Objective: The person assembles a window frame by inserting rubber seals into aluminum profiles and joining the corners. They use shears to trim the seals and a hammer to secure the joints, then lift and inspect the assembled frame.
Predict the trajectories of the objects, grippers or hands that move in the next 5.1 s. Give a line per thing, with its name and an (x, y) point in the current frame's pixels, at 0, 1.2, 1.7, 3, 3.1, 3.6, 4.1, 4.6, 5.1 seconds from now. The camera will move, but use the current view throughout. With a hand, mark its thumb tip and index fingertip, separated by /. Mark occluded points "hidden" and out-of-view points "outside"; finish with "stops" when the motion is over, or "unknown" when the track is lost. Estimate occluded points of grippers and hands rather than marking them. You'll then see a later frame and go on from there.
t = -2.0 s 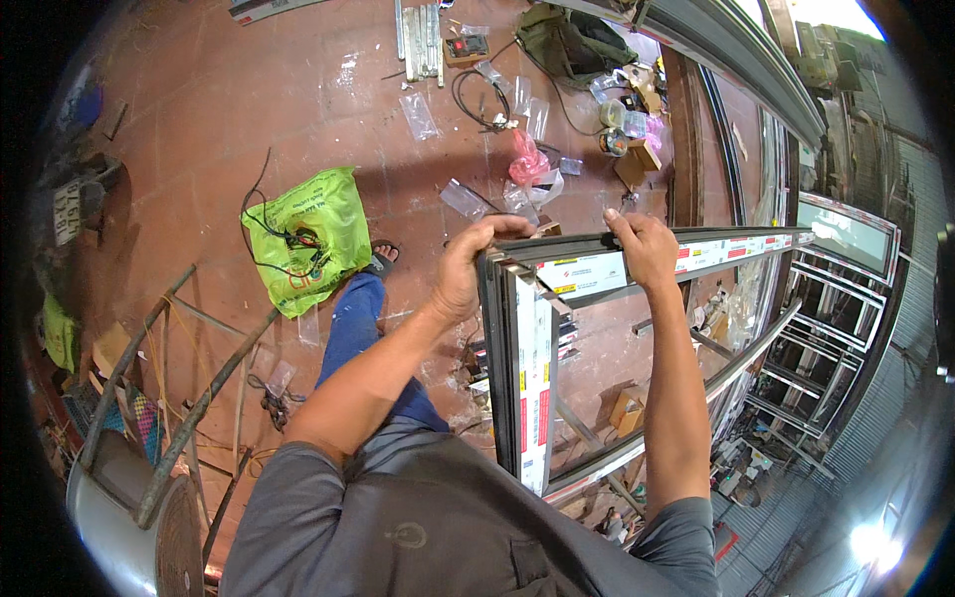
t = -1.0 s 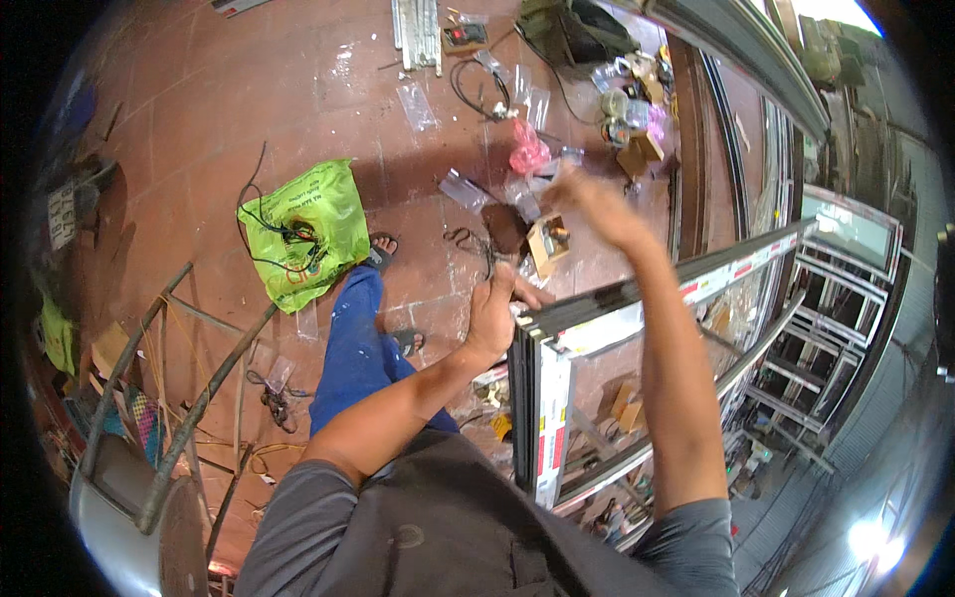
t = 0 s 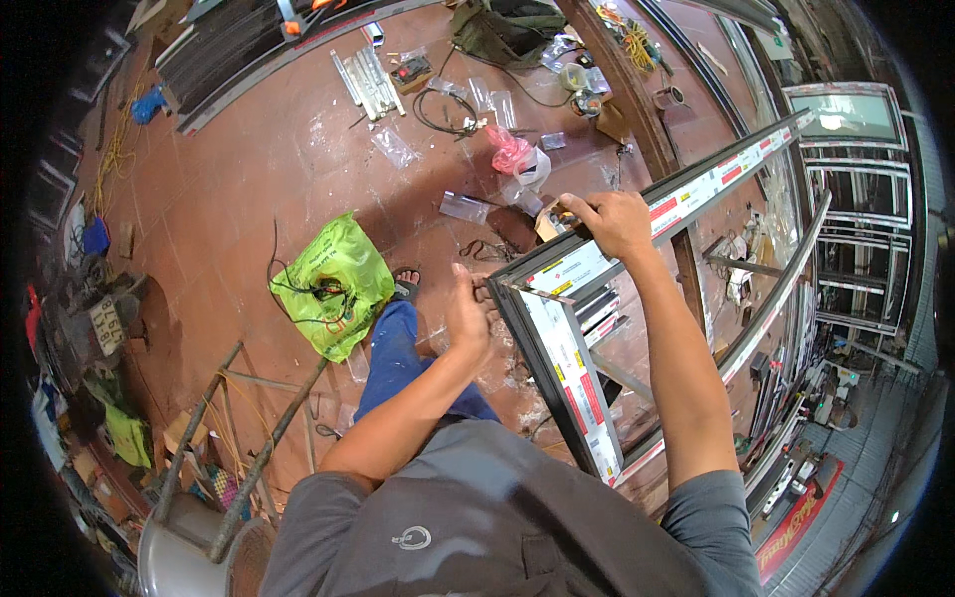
aluminum window frame with white and red protective tape: (582, 264) (654, 247) (663, 224) (588, 169) (580, 159) (573, 155) (567, 164) (659, 258) (570, 178)
left hand: (464, 263)/(500, 274) (468, 237)/(458, 209) (688, 194)/(688, 142) (716, 184)/(705, 156) (716, 179)/(703, 151) (715, 169)/(706, 139) (713, 174)/(704, 147) (720, 185)/(710, 155) (720, 184)/(713, 165)
right hand: (566, 201)/(589, 216) (639, 351)/(608, 325) (477, 354)/(466, 327) (459, 370)/(480, 314) (459, 338)/(467, 298) (434, 257)/(421, 252) (454, 308)/(458, 286) (518, 350)/(514, 341) (504, 388)/(510, 349)

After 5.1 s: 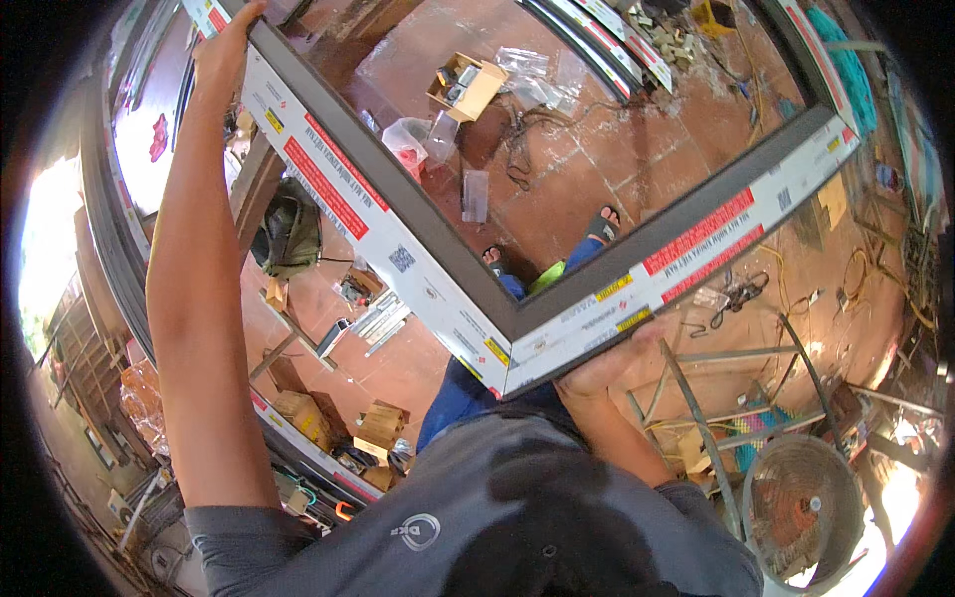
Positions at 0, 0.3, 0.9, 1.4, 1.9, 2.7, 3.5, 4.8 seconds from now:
aluminum window frame with white and red protective tape: (373, 227) (387, 202) (406, 178) (380, 221) (373, 239) (354, 191) (330, 199) outside
left hand: (254, 18)/(245, 30) (256, 10)/(237, 25) (268, 1)/(235, 19) (269, 1)/(233, 26) (260, 15)/(215, 52) (320, 101)/(311, 125) (391, 210)/(399, 191) (414, 398)/(398, 389)
right hand: (662, 330)/(619, 269) (571, 348)/(574, 347) (558, 358)/(554, 356) (515, 377)/(509, 362) (632, 338)/(585, 270) (687, 324)/(635, 275) (637, 288)/(611, 264) (811, 154)/(795, 135)

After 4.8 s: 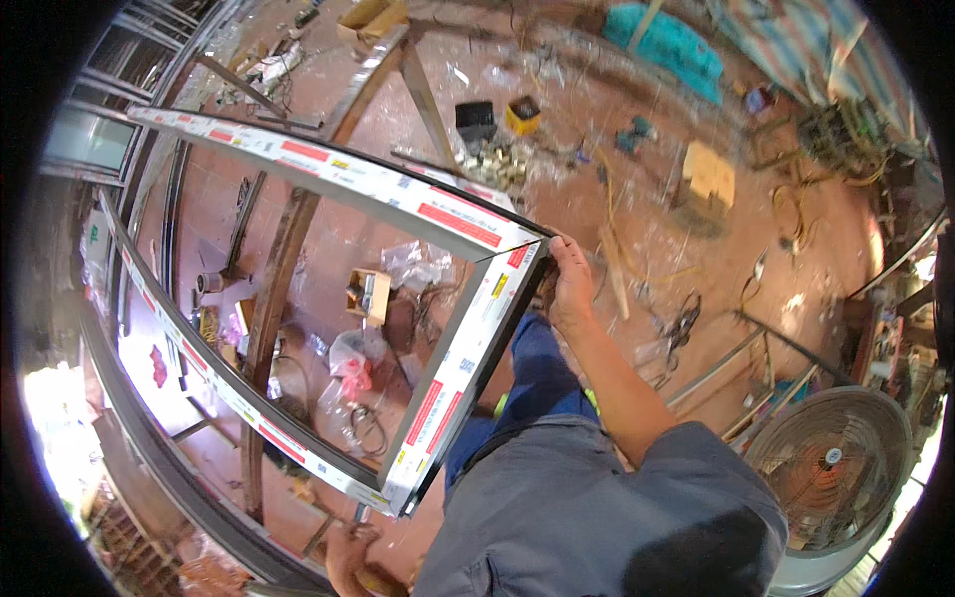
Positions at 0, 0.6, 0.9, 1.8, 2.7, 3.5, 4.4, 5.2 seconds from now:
aluminum window frame with white and red protective tape: (395, 191) (385, 236) (379, 247) (387, 254) (377, 198) (382, 206) (382, 212) (428, 400)
left hand: (377, 527)/(371, 525) (248, 140)/(246, 161) (242, 140)/(252, 152) (247, 149)/(245, 165) (486, 357)/(433, 325) (484, 360)/(427, 319) (496, 324)/(465, 272) (374, 529)/(382, 497)
right hand: (558, 245)/(545, 236) (518, 272)/(516, 252) (499, 277)/(516, 252) (545, 258)/(511, 271) (416, 210)/(446, 200) (538, 251)/(536, 256) (527, 252)/(522, 250) (532, 214)/(507, 224)

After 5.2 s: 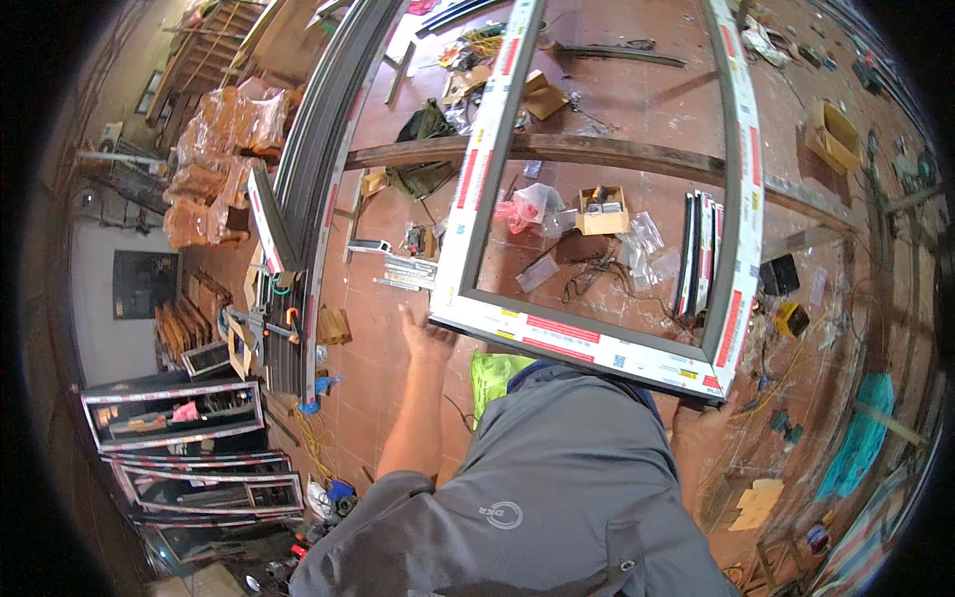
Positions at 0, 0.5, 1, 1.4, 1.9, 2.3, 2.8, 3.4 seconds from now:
aluminum window frame with white and red protective tape: (564, 336) (580, 331) (581, 330) (586, 330) (588, 332) (582, 335) (575, 328) (585, 324)
left hand: (401, 303)/(432, 297) (444, 293)/(460, 283) (441, 308)/(446, 296) (433, 310)/(433, 307) (423, 309)/(427, 302) (423, 313)/(427, 306) (433, 314)/(422, 310) (429, 304)/(427, 310)
right hand: (736, 390)/(723, 367) (757, 371)/(745, 352) (726, 399)/(726, 392) (722, 398)/(725, 395) (718, 397)/(722, 393) (699, 392)/(687, 396) (713, 390)/(701, 393) (691, 380)/(683, 379)

